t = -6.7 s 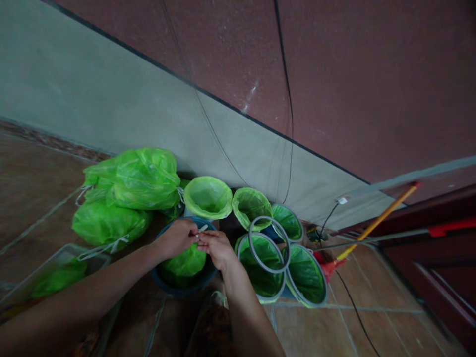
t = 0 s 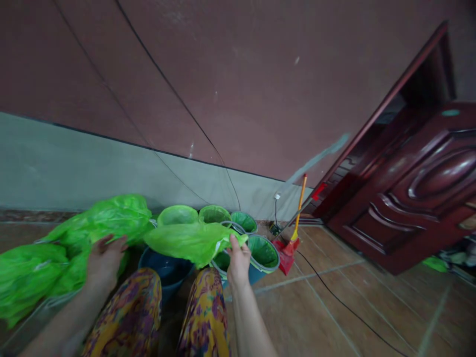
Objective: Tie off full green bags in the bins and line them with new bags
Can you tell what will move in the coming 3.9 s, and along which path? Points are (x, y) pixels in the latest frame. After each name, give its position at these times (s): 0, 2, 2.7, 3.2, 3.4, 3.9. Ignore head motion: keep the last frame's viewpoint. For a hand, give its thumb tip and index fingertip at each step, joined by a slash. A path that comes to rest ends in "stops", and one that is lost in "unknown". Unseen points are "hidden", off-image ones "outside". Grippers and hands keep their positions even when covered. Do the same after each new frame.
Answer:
empty green bin liner: (193, 241) (232, 204) (214, 261) (230, 267) (232, 268) (233, 257)
left hand: (140, 236)/(138, 230) (155, 234)/(162, 228) (168, 251)/(167, 255) (204, 254)/(199, 250) (204, 249)/(198, 236) (207, 241)/(208, 232)
right hand: (231, 235)/(230, 238) (266, 264)/(264, 256) (229, 307)/(227, 294) (202, 324)/(200, 310) (196, 330)/(202, 306) (240, 263)/(236, 243)

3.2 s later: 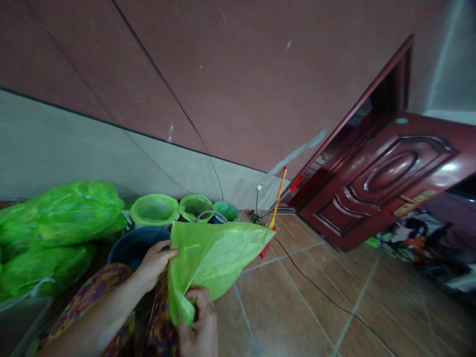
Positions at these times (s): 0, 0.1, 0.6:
empty green bin liner: (212, 258) (214, 259) (216, 249)
left hand: (185, 247)/(179, 242) (184, 242)/(178, 228) (188, 234)/(189, 224)
right hand: (182, 317)/(180, 304) (176, 324)/(182, 300) (222, 254)/(219, 234)

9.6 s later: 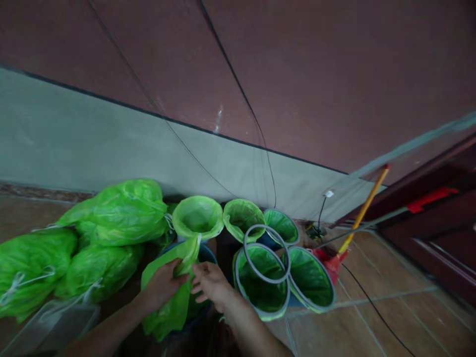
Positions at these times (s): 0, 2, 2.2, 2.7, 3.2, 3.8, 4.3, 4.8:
empty green bin liner: (168, 290) (181, 283) (181, 289) (177, 292) (177, 296) (180, 296) stops
left hand: (189, 275)/(189, 269) (141, 289)/(136, 285) (164, 271)/(163, 253) (149, 250)/(151, 254) (164, 253)/(168, 252) (185, 247)/(186, 251) (171, 249)/(175, 251) (179, 248)/(181, 249)
right hand: (194, 267)/(193, 272) (227, 295)/(230, 280) (210, 273)/(215, 254) (234, 262)/(230, 257) (214, 266)/(210, 257) (200, 257)/(204, 241) (213, 248)/(208, 249) (202, 257)/(204, 241)

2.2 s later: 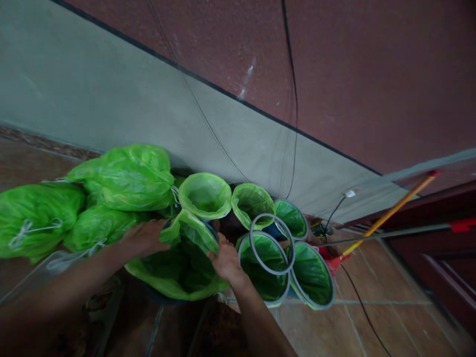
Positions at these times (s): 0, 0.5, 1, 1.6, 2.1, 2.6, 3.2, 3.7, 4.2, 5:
empty green bin liner: (181, 264) (177, 267) (176, 270) (180, 272) (183, 273) (183, 272) (182, 274) (185, 272) (188, 262) (185, 267)
left hand: (165, 244)/(165, 225) (151, 221)/(153, 224) (166, 226)/(171, 225) (189, 224)/(190, 228) (174, 223)/(178, 226) (182, 224)/(184, 225) (174, 225)/(180, 224) (174, 224)/(181, 222) (163, 215)/(165, 215) (174, 220)/(174, 224)
right hand: (212, 254)/(219, 235) (238, 247)/(234, 241) (217, 248)/(214, 238) (204, 236)/(209, 221) (218, 230)/(213, 229) (206, 237)/(210, 220) (215, 228)/(213, 222) (217, 229)/(209, 227) (234, 237)/(234, 239) (222, 232)/(217, 236)

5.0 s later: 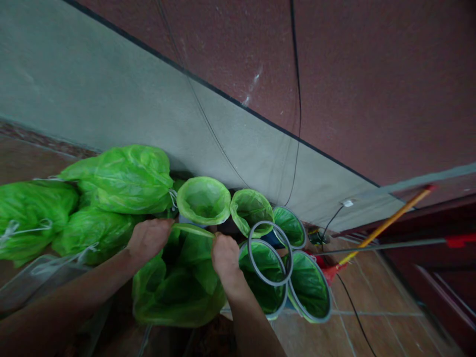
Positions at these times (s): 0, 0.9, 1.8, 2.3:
empty green bin liner: (181, 278) (179, 284) (174, 286) (178, 276)
left hand: (172, 227)/(171, 231) (171, 231)/(173, 231) (170, 232)/(168, 236) (162, 229)/(160, 234)
right hand: (221, 241)/(216, 244) (213, 243)/(207, 244) (206, 245)/(206, 239) (231, 250)/(234, 245)

